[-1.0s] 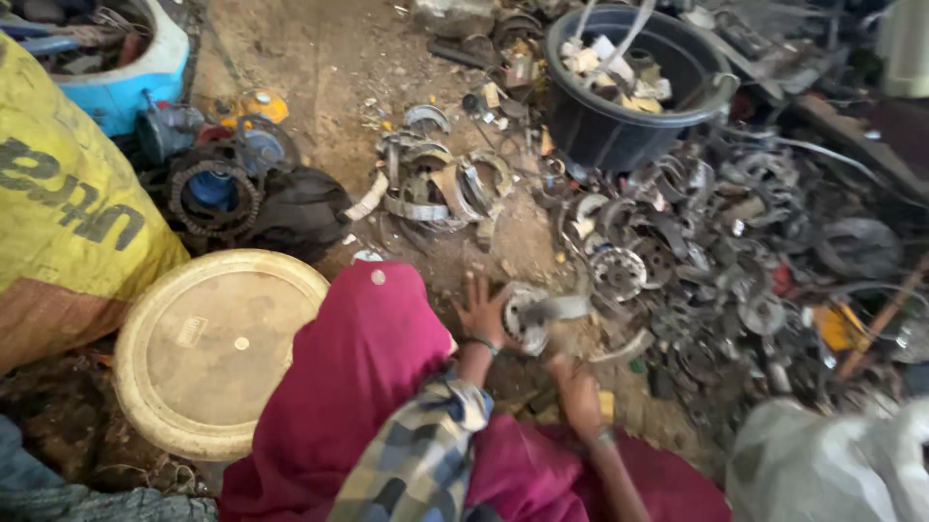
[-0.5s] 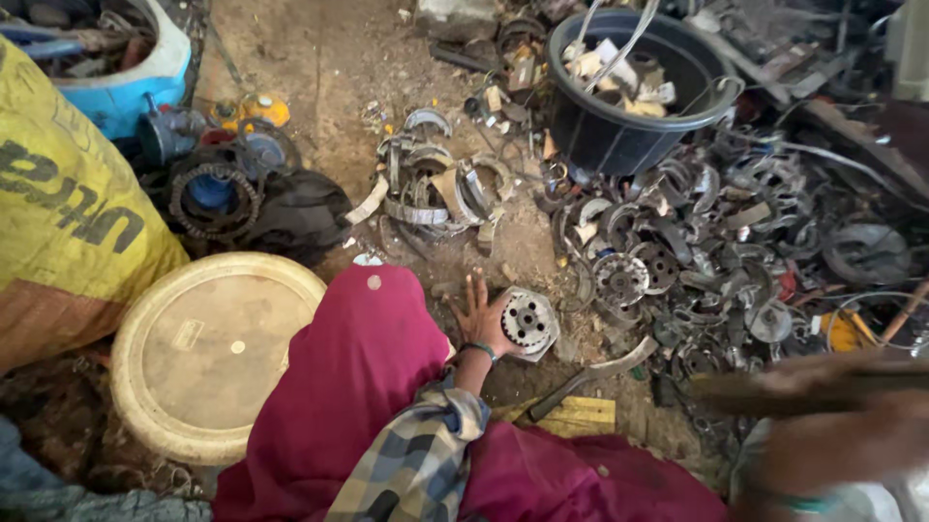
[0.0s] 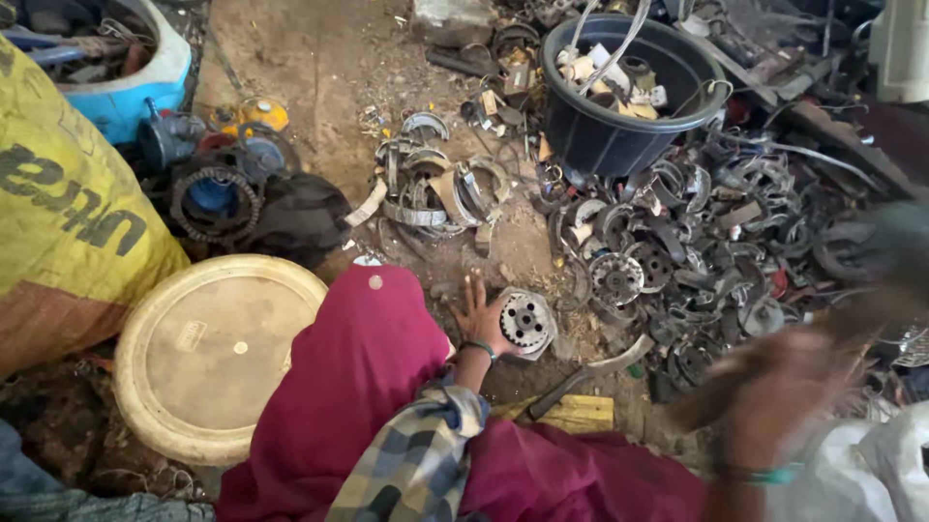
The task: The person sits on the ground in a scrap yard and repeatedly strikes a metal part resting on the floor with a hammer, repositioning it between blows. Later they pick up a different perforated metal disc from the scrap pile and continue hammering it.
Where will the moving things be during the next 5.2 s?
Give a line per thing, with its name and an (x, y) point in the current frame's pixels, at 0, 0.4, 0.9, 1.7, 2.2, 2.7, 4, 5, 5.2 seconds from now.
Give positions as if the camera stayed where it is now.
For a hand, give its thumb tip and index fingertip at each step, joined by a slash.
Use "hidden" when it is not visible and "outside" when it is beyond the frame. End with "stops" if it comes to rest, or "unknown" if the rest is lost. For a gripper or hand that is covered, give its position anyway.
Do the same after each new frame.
wooden-handled hammer: (830, 325) (569, 336) (833, 380) (595, 358) (851, 399) (869, 354) (834, 295) (787, 351) (665, 292)
left hand: (521, 356)/(509, 291) (529, 348)/(514, 295) (524, 363)/(514, 300) (511, 332)/(510, 296) (520, 356)/(510, 299) (520, 353)/(511, 298) (521, 356)/(510, 295) (521, 357)/(512, 301) (523, 336)/(512, 279)
right hand: (783, 351)/(764, 356) (578, 384)/(575, 355) (755, 377)/(751, 370) (601, 367)/(614, 384) (819, 395)/(801, 390) (771, 384)/(777, 379) (754, 348)/(751, 344) (678, 346)/(684, 331) (648, 334)/(657, 320)

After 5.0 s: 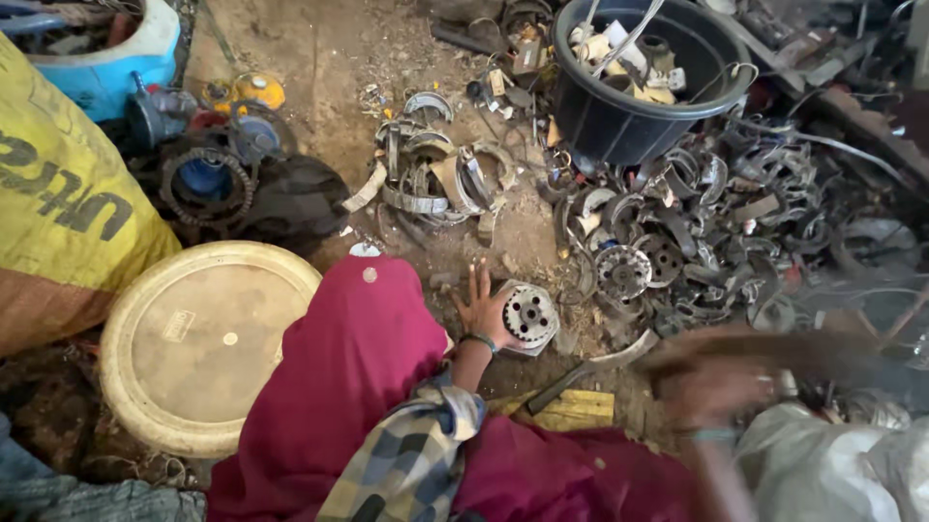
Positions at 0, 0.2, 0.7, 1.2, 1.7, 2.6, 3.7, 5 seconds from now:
wooden-handled hammer: (798, 352) (673, 285) (605, 345) (867, 358) (833, 395) (726, 307) (760, 384) (837, 383)
left hand: (522, 346)/(515, 289) (525, 325)/(515, 267) (525, 350)/(520, 294) (528, 359)/(531, 286) (522, 354)/(525, 281) (522, 345)/(514, 284) (538, 348)/(533, 287) (524, 358)/(520, 293)
right hand: (684, 343)/(691, 327) (653, 328)/(663, 314) (610, 351)/(616, 351) (909, 373)/(874, 343) (766, 406)/(758, 373) (684, 342)/(678, 352) (714, 393)/(695, 375) (757, 374)/(748, 355)

